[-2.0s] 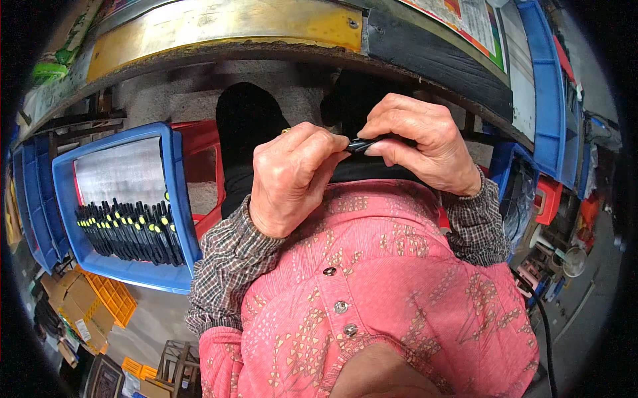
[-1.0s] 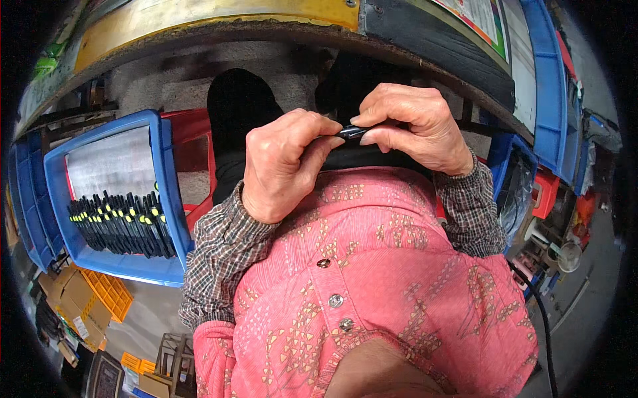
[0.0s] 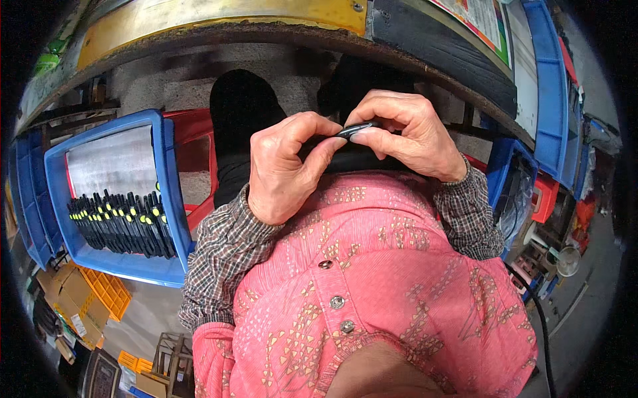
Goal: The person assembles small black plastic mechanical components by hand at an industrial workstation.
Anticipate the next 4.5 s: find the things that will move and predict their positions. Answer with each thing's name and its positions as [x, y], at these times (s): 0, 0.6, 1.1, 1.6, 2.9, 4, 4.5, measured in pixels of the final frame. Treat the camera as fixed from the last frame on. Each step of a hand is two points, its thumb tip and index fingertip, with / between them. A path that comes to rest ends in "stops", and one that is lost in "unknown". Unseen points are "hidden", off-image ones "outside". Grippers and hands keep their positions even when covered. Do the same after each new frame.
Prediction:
black plastic compass leg: [344, 132] [344, 133] [349, 128] [355, 123] outside outside outside
left hand: [335, 144]/[333, 134] [332, 143]/[333, 133] [324, 140]/[333, 130] [324, 144]/[334, 126] outside outside outside
right hand: [357, 136]/[352, 129] [354, 139]/[354, 122] [361, 136]/[361, 96] [364, 131]/[362, 94] [408, 57]/[415, 23] outside outside

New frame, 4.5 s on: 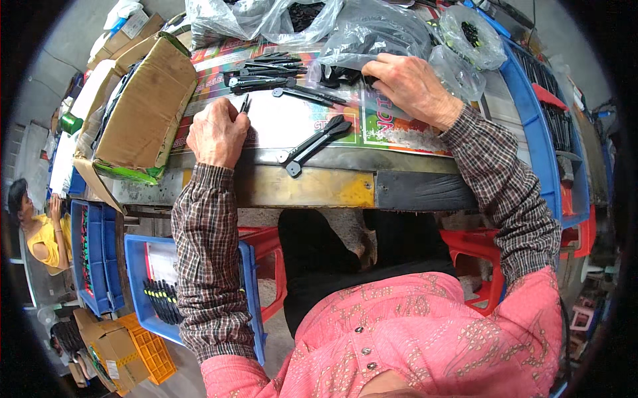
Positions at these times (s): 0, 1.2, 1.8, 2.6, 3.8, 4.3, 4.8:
black plastic compass leg: [244, 105] [311, 161] [351, 214] [369, 253] [379, 257] stops
small black plastic cap: hidden hidden [399, 188] [398, 232] [392, 251] stops
left hand: [241, 115]/[230, 118] [310, 165]/[311, 156] [353, 226]/[351, 215] [368, 257]/[365, 249] [373, 264]/[375, 258] stops
right hand: [377, 80]/[372, 70] [377, 99]/[365, 94] [403, 200]/[394, 184] [399, 241]/[398, 227] [396, 255]/[390, 247] stops

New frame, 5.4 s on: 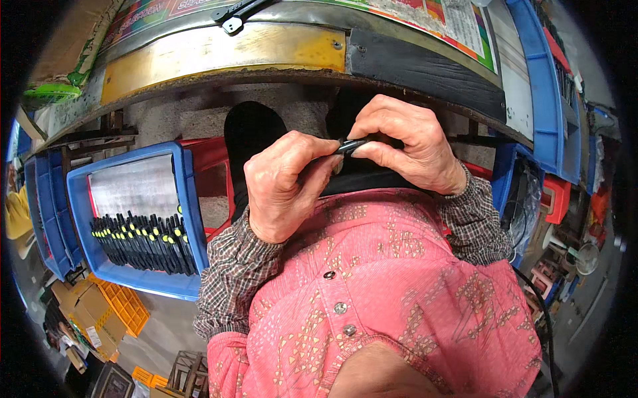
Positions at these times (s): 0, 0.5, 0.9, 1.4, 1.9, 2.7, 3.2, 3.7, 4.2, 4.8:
black plastic compass leg: [340, 149] [339, 156] [334, 149] [300, 56] outside outside stops
black plastic compass leg: outside outside outside outside outside outside outside outside [311, 21] [335, 88]
small black plastic cap: [358, 143] [360, 149] [355, 142] [342, 47] outside outside stops
small black plastic cap: hidden hidden hidden hidden hidden hidden hidden outside [370, 14] [368, 105]
left hand: [334, 161]/[333, 148] [336, 165]/[333, 152] [330, 158]/[329, 145] [295, 75]/[296, 57] [236, 0]/outside outside outside outside [314, 47]/[308, 33] [342, 105]/[334, 86]
right hand: [360, 156]/[356, 136] [357, 162]/[351, 146] [353, 154]/[351, 139] [363, 80]/[355, 40] [375, 58]/[373, 26] outside outside outside [379, 20]/[369, 3] [372, 124]/[369, 90]

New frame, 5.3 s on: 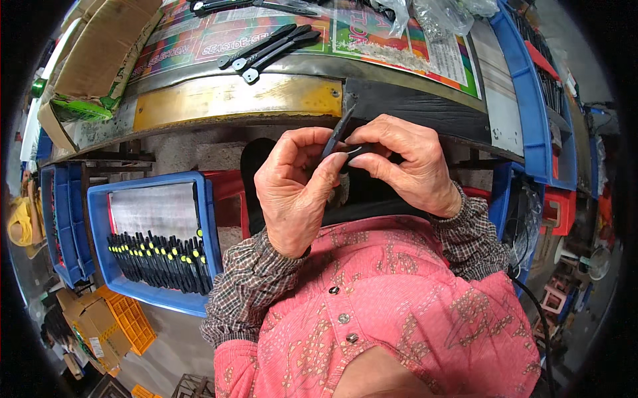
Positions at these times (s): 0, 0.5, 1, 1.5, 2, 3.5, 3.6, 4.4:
black plastic compass leg: [332, 142] [335, 160] [342, 179] [343, 180] [344, 182] stops
small black plastic cap: [359, 150] [368, 159] [362, 169] [359, 175] [358, 178] [355, 181] stops
left hand: [342, 157]/[331, 136] [337, 172]/[332, 161] [335, 187]/[336, 175] [334, 189]/[339, 177] stops
right hand: [358, 164]/[355, 140] [373, 168]/[369, 150] [366, 177]/[365, 160] [363, 181]/[359, 167] [362, 183]/[360, 172] [362, 185]/[356, 176] [362, 186]/[356, 176] [361, 185]/[360, 180]

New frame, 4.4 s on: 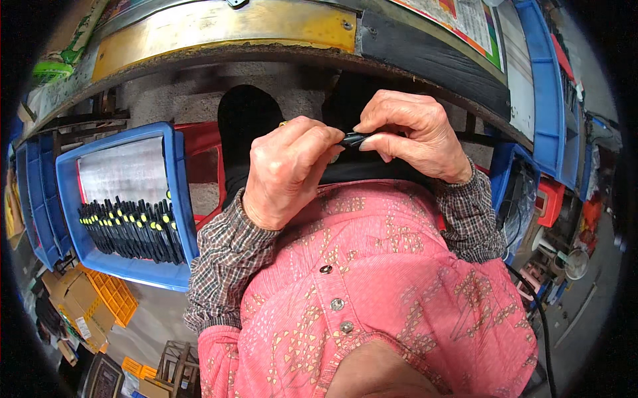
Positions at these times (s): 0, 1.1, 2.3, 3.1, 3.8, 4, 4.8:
black plastic compass leg: [344, 141] [335, 130] outside hidden hidden outside outside
small black plastic cap: [358, 138] [356, 124] outside hidden hidden hidden outside
left hand: [332, 148]/[340, 136] [327, 140]/[327, 128] [240, 0]/outside outside outside outside outside
right hand: [365, 141]/[365, 135] [352, 137]/[352, 122] [375, 16]/outside outside outside outside outside

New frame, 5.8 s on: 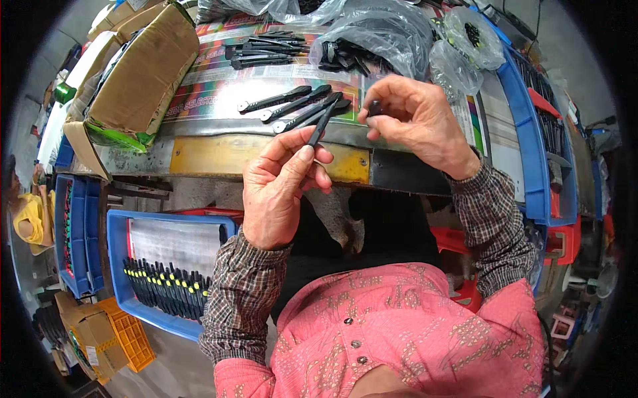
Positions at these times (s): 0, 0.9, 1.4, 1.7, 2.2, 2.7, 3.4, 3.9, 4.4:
black plastic compass leg: [315, 137] [356, 199] [362, 225] [368, 229] stops
small black plastic cap: [374, 109] [367, 211] [390, 206] [386, 216] [383, 219] [381, 223] stops
left hand: [305, 148]/[316, 130] [352, 203]/[352, 192] [359, 226]/[358, 215] [363, 235]/[364, 223] stops
right hand: [374, 118]/[362, 105] [372, 218]/[366, 203] [393, 211]/[392, 197] [390, 223]/[386, 209] [388, 223]/[384, 214] [387, 226]/[381, 217] stops

